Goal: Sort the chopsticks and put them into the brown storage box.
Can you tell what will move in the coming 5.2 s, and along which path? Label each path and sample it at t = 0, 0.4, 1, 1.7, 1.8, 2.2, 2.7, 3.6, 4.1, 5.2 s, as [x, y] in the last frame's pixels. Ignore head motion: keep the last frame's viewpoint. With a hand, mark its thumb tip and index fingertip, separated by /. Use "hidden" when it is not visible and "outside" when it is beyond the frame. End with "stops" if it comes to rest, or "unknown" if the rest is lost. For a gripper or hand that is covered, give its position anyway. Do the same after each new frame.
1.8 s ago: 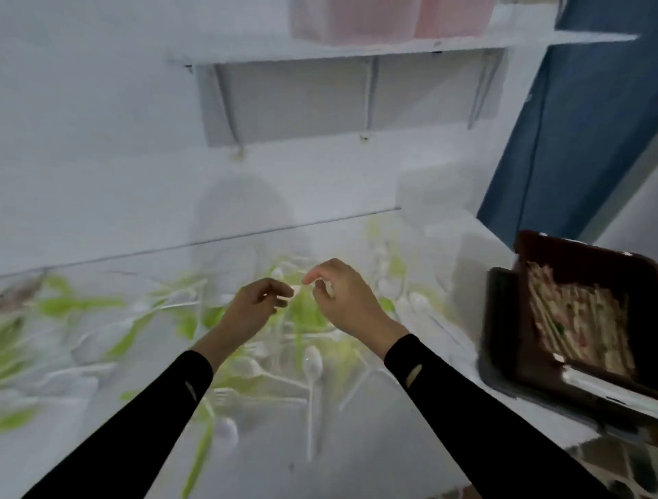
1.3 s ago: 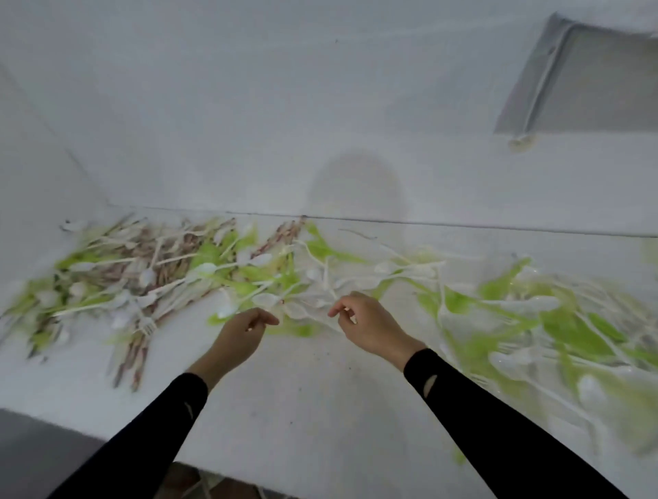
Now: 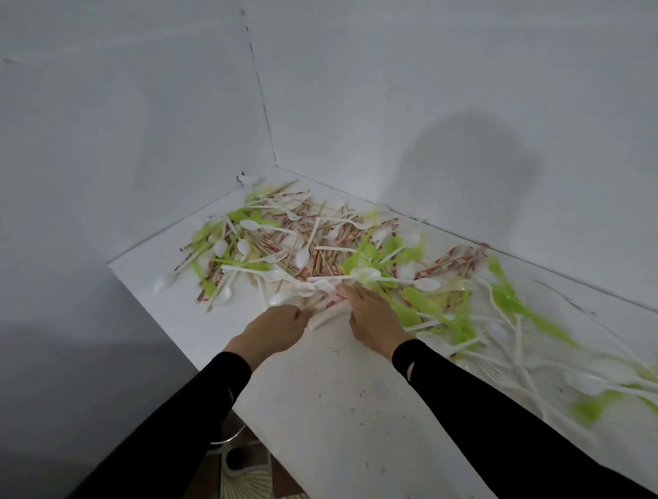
bundle of wrapped chopsticks: [308, 308] [311, 294] [369, 280] [417, 217] [429, 225] [444, 248] [429, 246] [430, 246] [430, 234] [431, 186]
bundle of wrapped chopsticks: hidden [385, 274] [494, 340] [474, 284] [473, 292] [485, 284] [461, 273] [477, 278] [476, 268] [528, 240]
left hand: [307, 306]/[299, 329] [320, 296]/[327, 302] [389, 275]/[371, 289] [427, 238]/[422, 246] [435, 250]/[427, 255] [443, 269]/[428, 263] [413, 260]/[420, 252] [423, 260]/[420, 254] [421, 254]/[413, 251] [433, 205]/[440, 205]
right hand: [358, 309]/[343, 281] [398, 286]/[395, 280] [506, 357]/[506, 353] [461, 283]/[449, 267] [464, 290]/[452, 280] [493, 284]/[496, 289] [471, 282]/[477, 280] [489, 301]/[494, 299] [472, 281]/[484, 291] [511, 239]/[491, 247]

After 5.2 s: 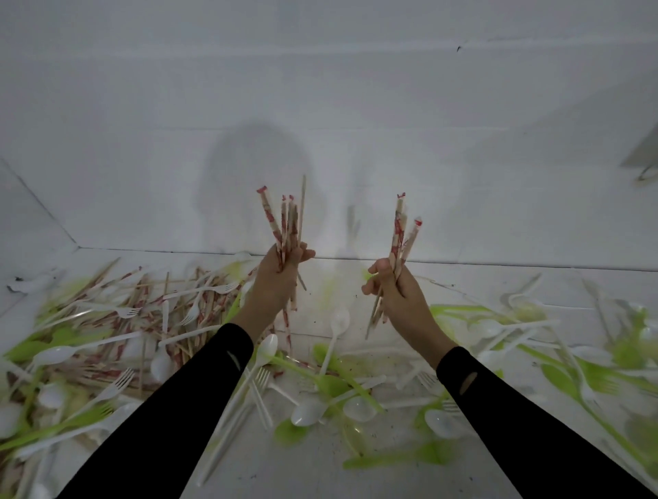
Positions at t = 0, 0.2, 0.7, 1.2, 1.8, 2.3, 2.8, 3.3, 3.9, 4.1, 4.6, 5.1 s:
bundle of wrapped chopsticks: [287, 239] [260, 265] [225, 290] [311, 358] [293, 325] [189, 298] [194, 319] [218, 318] [207, 293] [214, 293] [225, 296] [229, 298]
bundle of wrapped chopsticks: [396, 257] [370, 298] [322, 334] [366, 377] [398, 319] [297, 312] [250, 334] [319, 303] [248, 301] [248, 300] [268, 302] [308, 298]
left hand: [296, 248]/[303, 245] [278, 264]/[282, 269] [245, 287]/[263, 309] [307, 360]/[301, 362] [273, 327]/[278, 320] [200, 308]/[197, 331] [213, 338]/[191, 326] [228, 330]/[218, 340] [221, 299]/[206, 306] [230, 301]/[213, 306] [238, 311]/[214, 305] [228, 312]/[219, 310]
right hand: [382, 261]/[368, 275] [359, 308]/[352, 318] [324, 356]/[344, 372] [375, 390]/[388, 402] [387, 323]/[378, 312] [285, 318]/[297, 332] [250, 338]/[235, 329] [326, 304]/[329, 308] [239, 311]/[263, 298] [243, 313]/[263, 297] [267, 317]/[280, 317] [300, 295]/[293, 303]

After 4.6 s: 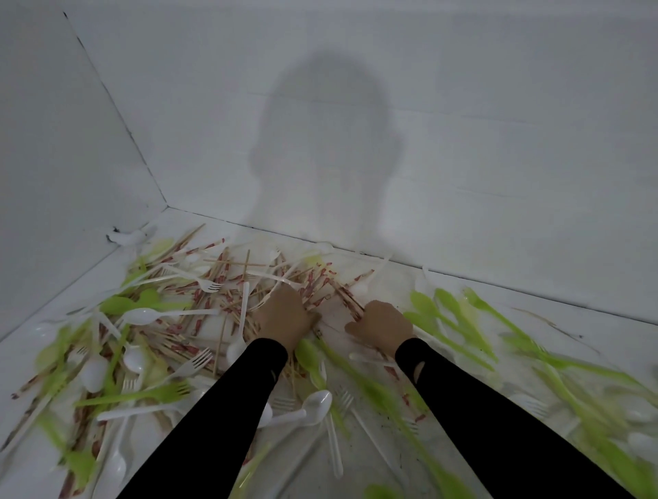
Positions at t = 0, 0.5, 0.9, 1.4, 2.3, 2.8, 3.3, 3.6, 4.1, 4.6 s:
bundle of wrapped chopsticks: [306, 290] [311, 294] [313, 279] [284, 248] [291, 270] [287, 283] [311, 268] [340, 293] [381, 253] [652, 340]
bundle of wrapped chopsticks: [355, 309] [409, 319] [424, 302] [424, 290] [441, 295] [373, 307] [378, 330] [453, 278] [577, 332] outside
left hand: [318, 310]/[293, 297] [309, 310]/[299, 304] [313, 295]/[300, 300] [313, 247]/[313, 242] [312, 256]/[320, 244] [309, 280]/[314, 280] [320, 283]/[319, 286] [338, 322]/[326, 316] [381, 284]/[370, 281] outside
right hand: [351, 325]/[367, 329] [401, 314]/[388, 320] [415, 288]/[406, 296] [407, 260]/[395, 282] [418, 261]/[401, 276] [381, 312]/[378, 313] [387, 332]/[372, 322] [441, 271]/[448, 250] [591, 285]/[574, 293] outside

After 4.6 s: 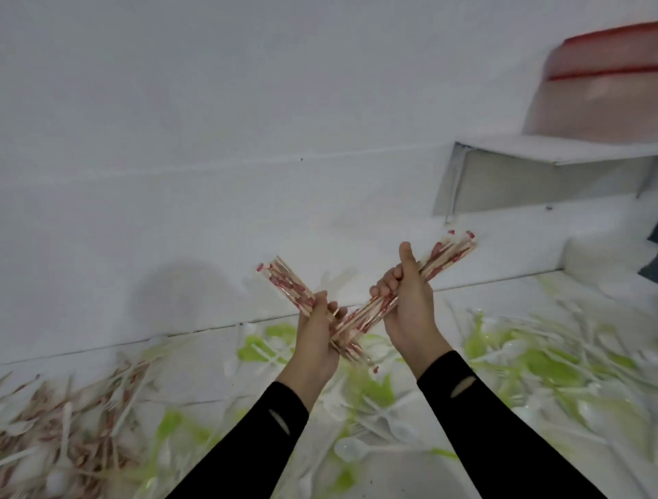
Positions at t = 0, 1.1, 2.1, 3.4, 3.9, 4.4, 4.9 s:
bundle of wrapped chopsticks: [308, 306] outside outside outside outside outside hidden
bundle of wrapped chopsticks: [403, 288] outside outside outside outside outside hidden
left hand: [328, 292]/[331, 298] outside outside outside outside [599, 386]/[621, 384] [312, 483]/[329, 464]
right hand: [400, 244]/[399, 276] outside outside outside outside [638, 392]/[633, 395] [377, 469]/[378, 471]

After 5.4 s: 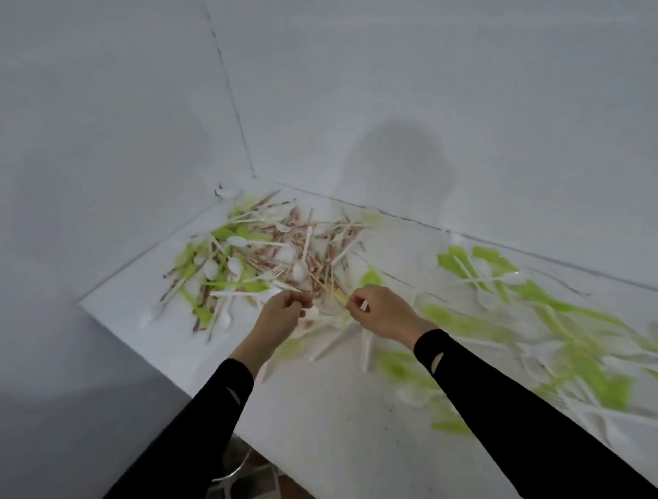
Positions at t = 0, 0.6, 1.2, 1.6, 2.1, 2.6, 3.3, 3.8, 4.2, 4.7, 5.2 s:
bundle of bare and wrapped chopsticks: hidden hidden hidden hidden [325, 256] [322, 253] [321, 241] [323, 186] [315, 188] [303, 192] [300, 198]
small bundle of wooden chopsticks: hidden hidden hidden hidden [380, 242] [387, 238] [384, 241] [402, 173] [384, 200] [375, 207] [342, 227]
left hand: [295, 305]/[310, 303] [296, 253]/[308, 254] [308, 275]/[318, 275] [294, 255]/[304, 249] [312, 261]/[345, 253] [315, 265]/[323, 264] [321, 254]/[330, 245] [325, 195]/[316, 195] [315, 200]/[310, 196] [313, 184]/[312, 201] [313, 183]/[312, 204]
right hand: [349, 306]/[354, 311] [342, 277]/[325, 257] [354, 273]/[342, 266] [346, 238]/[338, 235] [348, 239]/[337, 227] [366, 241]/[366, 237] [371, 237]/[377, 243] [389, 167]/[389, 174] [388, 178]/[379, 181] [371, 196]/[362, 196] [343, 232]/[343, 238]

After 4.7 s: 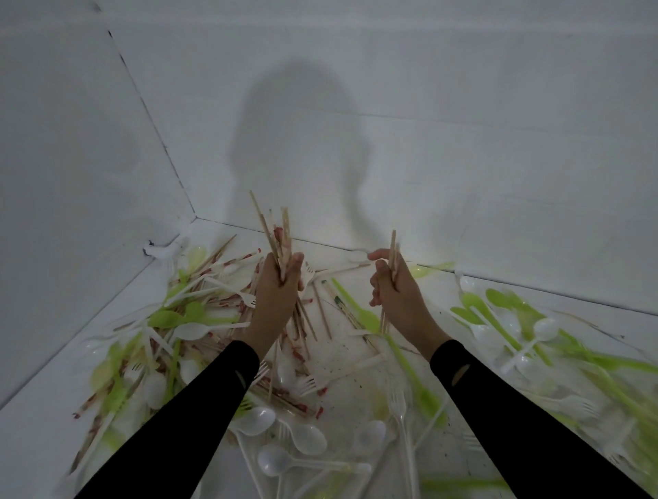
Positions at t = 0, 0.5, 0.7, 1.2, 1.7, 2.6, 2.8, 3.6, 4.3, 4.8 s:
bundle of bare and wrapped chopsticks: [285, 262] [283, 275] [287, 271] [263, 261] [299, 285] [293, 257] [307, 263] [237, 260] [222, 303] [272, 330]
small bundle of wooden chopsticks: [390, 276] [340, 296] [335, 298] [350, 307] [363, 311] [330, 302] [342, 299] [387, 281] [296, 336] [341, 305]
left hand: [298, 251]/[297, 270] [299, 252]/[301, 282] [305, 259]/[309, 277] [276, 245]/[288, 253] [315, 277]/[313, 281] [293, 258]/[289, 267] [305, 270]/[301, 275] [252, 264]/[254, 260] [241, 308]/[244, 326] [279, 346]/[263, 356]
right hand: [381, 260]/[368, 261] [341, 301]/[343, 312] [344, 306]/[347, 313] [366, 321]/[372, 320] [366, 326]/[371, 325] [329, 306]/[338, 310] [346, 306]/[355, 305] [370, 264]/[374, 277] [293, 350]/[306, 348] [328, 291]/[333, 303]

